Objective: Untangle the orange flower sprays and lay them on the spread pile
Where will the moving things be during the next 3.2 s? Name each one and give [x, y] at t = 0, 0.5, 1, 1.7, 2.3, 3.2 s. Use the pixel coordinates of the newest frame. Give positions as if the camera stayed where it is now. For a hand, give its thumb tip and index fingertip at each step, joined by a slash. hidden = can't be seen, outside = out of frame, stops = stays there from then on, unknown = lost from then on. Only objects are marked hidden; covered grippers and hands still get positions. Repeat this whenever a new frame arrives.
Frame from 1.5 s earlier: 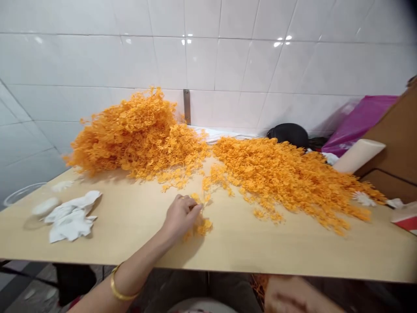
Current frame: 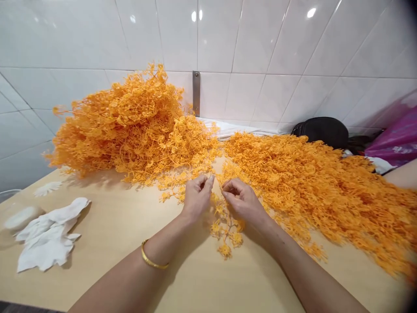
orange flower spray: [226, 226] [231, 220] [221, 203] [225, 203] [220, 199] [217, 200]
left hand: [214, 177]/[210, 192] [240, 206]/[233, 207] [224, 188]/[220, 189] [232, 192]/[231, 198] [219, 184]/[220, 184] [215, 182]/[216, 183]
right hand: [227, 193]/[226, 196] [235, 181]/[234, 181] [225, 189]/[224, 195] [261, 167]/[259, 179] [222, 198]/[230, 203] [221, 200]/[220, 205]

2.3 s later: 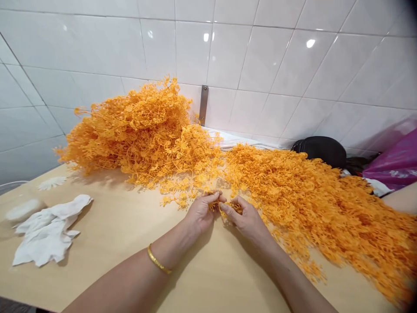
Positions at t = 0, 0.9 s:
right hand: [222, 207]/[229, 213] [221, 208]/[220, 214]

